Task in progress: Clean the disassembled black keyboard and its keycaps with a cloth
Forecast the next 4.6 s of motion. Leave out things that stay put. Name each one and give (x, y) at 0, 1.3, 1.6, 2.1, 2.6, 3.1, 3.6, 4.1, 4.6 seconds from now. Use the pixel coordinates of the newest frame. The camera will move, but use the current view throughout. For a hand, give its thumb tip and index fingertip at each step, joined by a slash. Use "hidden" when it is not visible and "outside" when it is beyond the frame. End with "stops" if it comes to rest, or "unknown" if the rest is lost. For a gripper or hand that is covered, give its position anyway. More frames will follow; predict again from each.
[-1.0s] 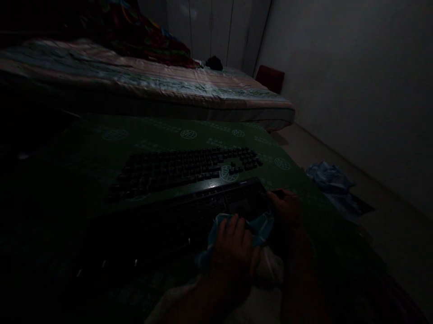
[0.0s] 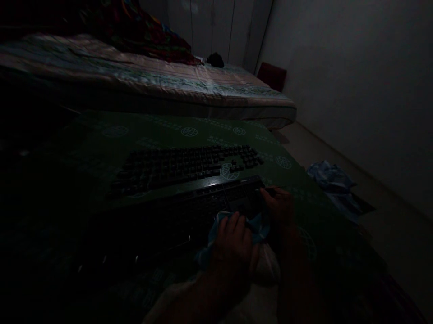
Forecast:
thin metal pick tool: (271, 191) (261, 192) (270, 191) (261, 192) (267, 192) (269, 193) (273, 194) (276, 194) (278, 193)
right hand: (262, 188)/(260, 194) (251, 191)/(248, 195) (258, 191)/(255, 194) (254, 190)/(251, 194) (256, 192)/(255, 198) (258, 195)/(258, 200) (262, 195)/(262, 198) (267, 196)/(266, 198) (268, 192)/(267, 196)

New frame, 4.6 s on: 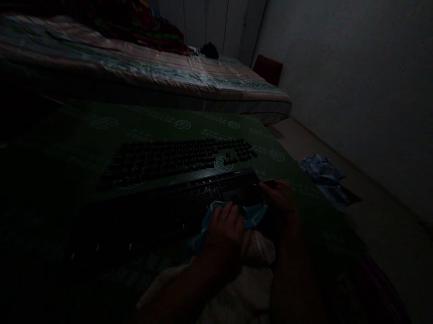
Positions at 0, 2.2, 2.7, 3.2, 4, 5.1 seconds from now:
blue cleaning cloth: (246, 216) (250, 221) (250, 222) (251, 223) stops
thin metal pick tool: (269, 184) (275, 188) (275, 191) (276, 194) (275, 192) (268, 196)
left hand: (248, 231)/(243, 221) (252, 240)/(247, 226) (252, 239)/(245, 228) stops

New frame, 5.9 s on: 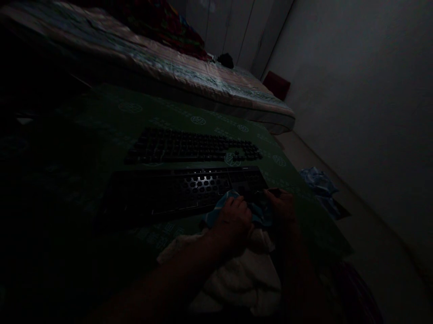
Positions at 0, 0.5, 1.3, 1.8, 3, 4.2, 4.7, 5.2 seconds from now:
blue cleaning cloth: (254, 212) (254, 213) (254, 211) (253, 209) (246, 206) (207, 227) (207, 241) (207, 261)
thin metal pick tool: hidden hidden (270, 190) (279, 189) (270, 193) (235, 210) (226, 223) (230, 235)
left hand: (253, 225)/(249, 216) (253, 225)/(249, 216) (254, 224)/(249, 217) (254, 224)/(249, 216) (247, 221)/(246, 216) (205, 231)/(200, 208) unknown

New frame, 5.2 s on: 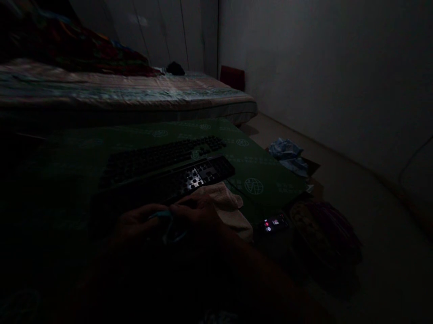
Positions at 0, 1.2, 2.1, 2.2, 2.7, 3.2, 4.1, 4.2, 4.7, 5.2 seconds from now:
blue cleaning cloth: (169, 225) (174, 212) (167, 209) (170, 209) (189, 202) (186, 200) (182, 202) stops
thin metal pick tool: (185, 205) (191, 192) (190, 190) (196, 193) (198, 185) (199, 179) (197, 181) (196, 181) stops
right hand: (171, 209)/(171, 212) (181, 191)/(180, 197) (177, 189)/(176, 193) (179, 190)/(179, 193) (195, 176)/(196, 182) (191, 179)/(193, 182) (189, 181)/(190, 185) (189, 182)/(189, 184) (188, 181)/(188, 185) (186, 183)/(185, 184)

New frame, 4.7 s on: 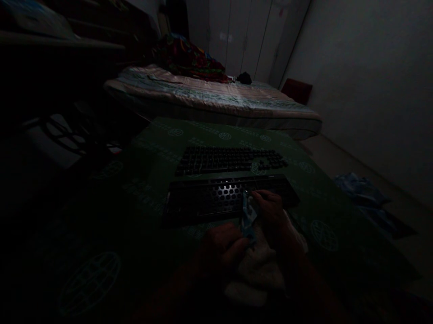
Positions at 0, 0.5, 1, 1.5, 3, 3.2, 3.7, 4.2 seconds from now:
thin metal pick tool: (261, 195) (260, 194) (260, 195) (257, 192) (256, 188) (261, 188) (259, 184) (258, 186)
left hand: (244, 240)/(241, 251) (243, 240)/(244, 246) (243, 240)/(245, 245) (241, 236)/(245, 235) stops
right hand: (254, 193)/(250, 196) (252, 195)/(249, 194) (252, 193)/(248, 195) (249, 188)/(247, 191) (248, 186)/(245, 189) (251, 185)/(248, 187) stops

